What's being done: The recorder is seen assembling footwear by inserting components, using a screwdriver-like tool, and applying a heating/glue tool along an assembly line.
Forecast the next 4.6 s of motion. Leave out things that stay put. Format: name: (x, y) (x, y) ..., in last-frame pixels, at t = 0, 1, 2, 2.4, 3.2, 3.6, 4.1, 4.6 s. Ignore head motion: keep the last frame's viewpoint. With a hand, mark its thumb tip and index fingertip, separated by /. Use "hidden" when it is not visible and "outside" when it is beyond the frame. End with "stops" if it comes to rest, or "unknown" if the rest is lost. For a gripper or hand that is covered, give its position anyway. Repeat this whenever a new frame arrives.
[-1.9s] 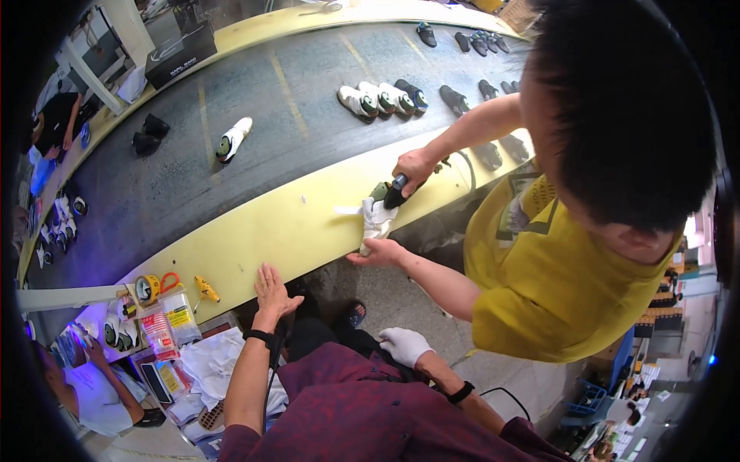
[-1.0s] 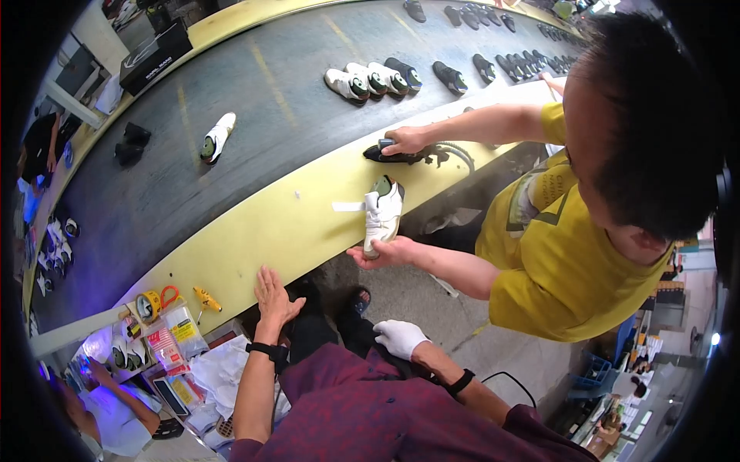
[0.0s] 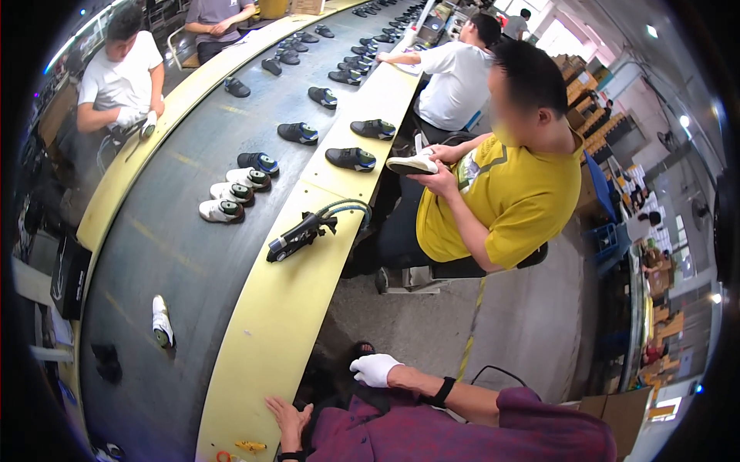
white sneaker with green insole: (162, 322) (162, 322) (162, 322) (162, 322) (244, 293) (258, 259) (262, 269) (268, 266)
left hand: (309, 408)/(271, 398) (416, 183)/(427, 175) (292, 371)/(284, 367) (180, 347)/(171, 348) (258, 313)/(233, 300) (265, 271)/(240, 252) (258, 264)/(263, 256) (263, 262)/(267, 251)
right hand: (357, 379)/(353, 372) (409, 337)/(406, 333) (365, 330)/(360, 325) (340, 344)/(339, 337) (242, 299)/(250, 280) (252, 277)/(252, 251) (264, 270)/(270, 255) (310, 256)/(309, 232)

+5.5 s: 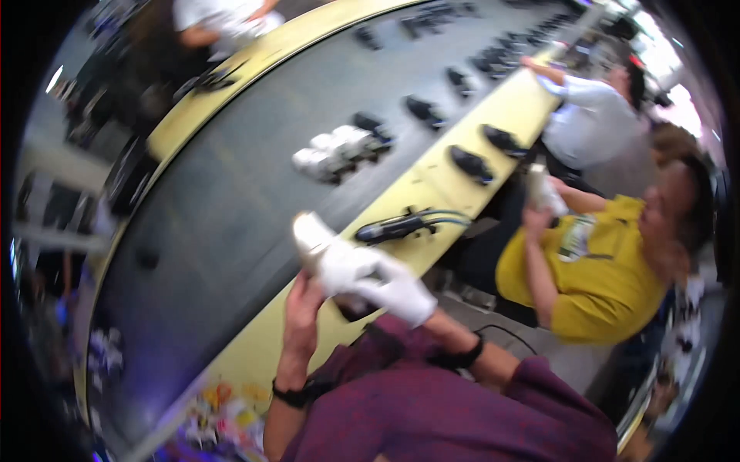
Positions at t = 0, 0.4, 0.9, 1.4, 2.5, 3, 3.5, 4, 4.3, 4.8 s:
white sneaker with green insole: (327, 260) (323, 268) (317, 280) (295, 266) (244, 285) (204, 301) stops
white sneaker with green insole: (541, 191) (541, 191) (541, 191) (541, 191) (541, 191) (541, 191) (541, 191) (290, 229) (290, 244) (296, 257)
left hand: (312, 280)/(322, 262) (306, 281)/(323, 269) (303, 289)/(314, 270) (287, 290)/(292, 271) (236, 292)/(246, 289) (210, 310)/(199, 315) (280, 290)/(266, 286) (259, 264)/(254, 256) (263, 258)/(256, 247) (287, 269)/(283, 266)
right hand: (348, 284)/(348, 266) (330, 297)/(339, 264) (322, 313)/(336, 270) (305, 322)/(301, 283) (300, 333)/(292, 309) (324, 280)/(322, 265) (285, 205)/(288, 185) (276, 230)/(274, 229) (283, 254)/(278, 247) (304, 283)/(298, 270)

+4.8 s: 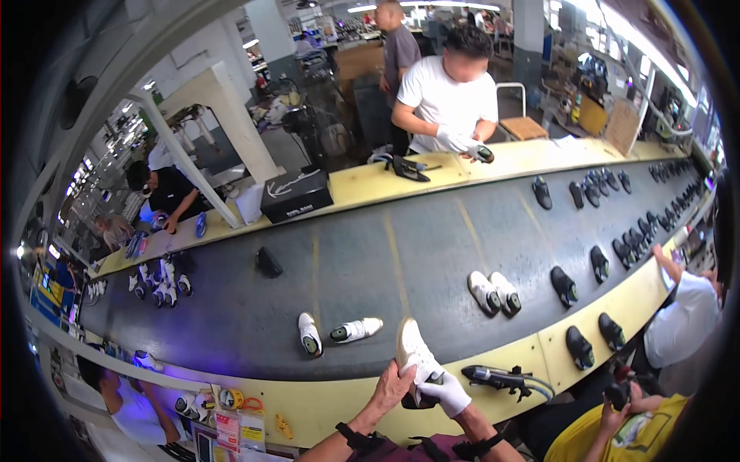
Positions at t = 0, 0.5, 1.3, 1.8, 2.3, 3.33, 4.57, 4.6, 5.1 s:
white sneaker with green insole: (415, 359) (406, 380) (397, 400) (384, 390) (334, 405) (305, 386) (273, 341) (264, 340) (257, 340)
left hand: (412, 367)/(406, 362) (403, 387)/(402, 382) (369, 359)/(377, 361) (407, 404)/(374, 400) (339, 416)/(343, 409) (296, 391)/(299, 387) (267, 350)/(275, 348) (261, 346)/(270, 344) (285, 372)/(276, 357)
right hand: (418, 385)/(417, 373) (410, 400)/(410, 388) (416, 421)/(405, 403) (378, 416)/(384, 404) (378, 421)/(380, 405) (386, 411)/(391, 402) (391, 409)/(394, 402) (391, 410)/(395, 401) (431, 366)/(436, 357)

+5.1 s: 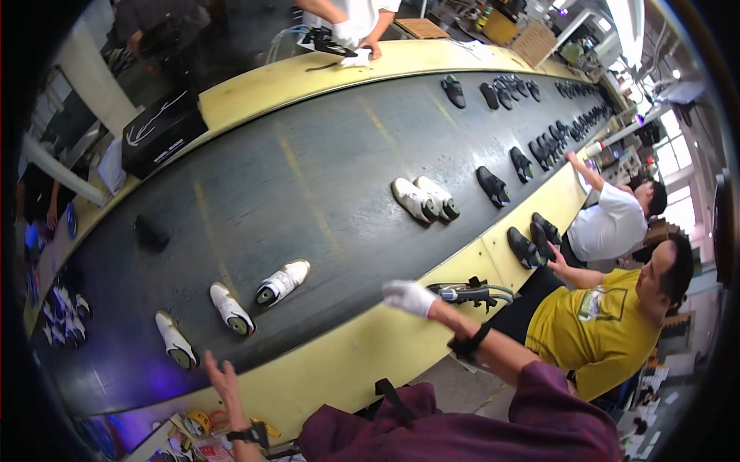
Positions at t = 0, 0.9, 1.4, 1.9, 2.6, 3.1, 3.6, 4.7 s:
white sneaker with green insole: (414, 201) (372, 217) (412, 327) (455, 350) (438, 359) (375, 339) (374, 342) (374, 346)
black handheld steam iron with hoses: (459, 293) (459, 293) (459, 293) (459, 293) (459, 293) (459, 293) (439, 293) (397, 336)
left hand: (223, 364)/(205, 351) (318, 341)/(309, 325) (399, 313)/(395, 306) (450, 341)/(425, 329) (423, 351)/(406, 336) (342, 347)/(352, 347) (346, 356)/(353, 360) (345, 349)/(362, 357)
right hand: (383, 301)/(382, 288) (366, 220)/(365, 225) (431, 343)/(406, 327) (485, 345)/(448, 338) (464, 353)/(439, 350) (460, 300)/(467, 285) (435, 307)/(437, 290) (387, 353)/(400, 344)

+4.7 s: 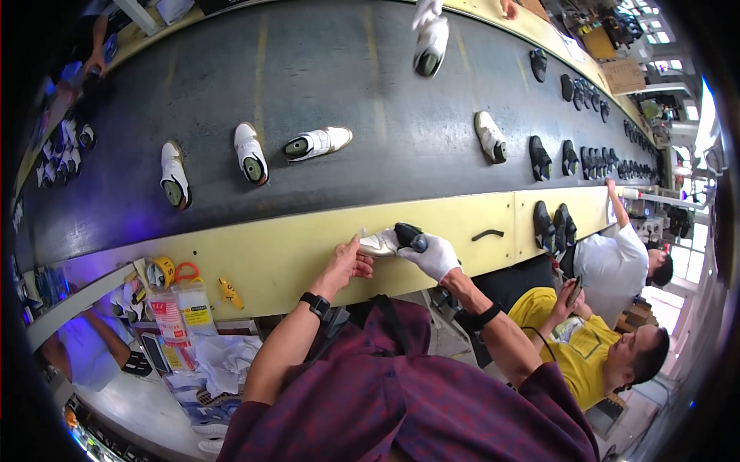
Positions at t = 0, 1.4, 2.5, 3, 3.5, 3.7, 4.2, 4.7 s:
black handheld steam iron with hoses: (414, 239) (413, 244) (420, 241) (401, 235) (402, 232) (405, 225) (395, 225) (419, 232)
left hand: (355, 233)/(365, 250) (351, 236)/(355, 253) (354, 236)/(358, 252) (355, 236)/(360, 251) (355, 238)/(364, 250) (355, 239)/(364, 251) (346, 249)/(357, 265) (352, 235)/(357, 252)
right hand: (399, 251)/(413, 249) (400, 257)/(414, 255) (410, 254)/(422, 253) (391, 251)/(405, 246) (393, 247)/(409, 244) (394, 242)/(407, 240) (382, 240)/(399, 236) (409, 244)/(421, 241)

